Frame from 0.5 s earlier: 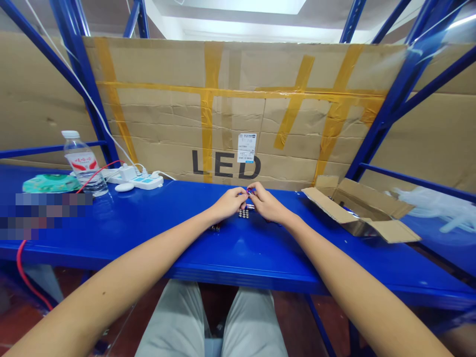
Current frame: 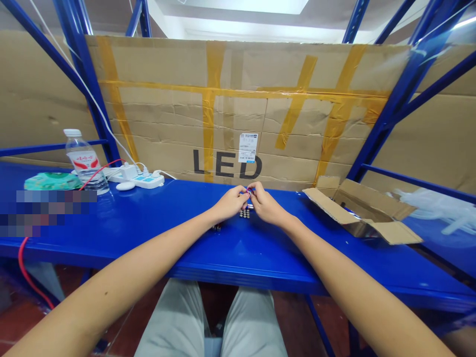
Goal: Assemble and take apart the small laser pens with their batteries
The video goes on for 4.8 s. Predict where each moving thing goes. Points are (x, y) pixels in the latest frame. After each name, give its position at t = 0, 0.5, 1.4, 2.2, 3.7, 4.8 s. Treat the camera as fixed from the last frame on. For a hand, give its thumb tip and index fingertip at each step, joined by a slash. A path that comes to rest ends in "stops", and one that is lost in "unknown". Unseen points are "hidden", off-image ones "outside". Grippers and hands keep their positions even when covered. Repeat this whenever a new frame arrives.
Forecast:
left hand: (249, 193)/(249, 198) (241, 191)/(241, 188) (248, 195)/(253, 191) (223, 166)/(240, 178) stops
right hand: (250, 195)/(247, 191) (255, 194)/(252, 189) (251, 195)/(250, 201) (252, 193)/(257, 197) (255, 190)/(252, 197) (253, 193)/(249, 198)

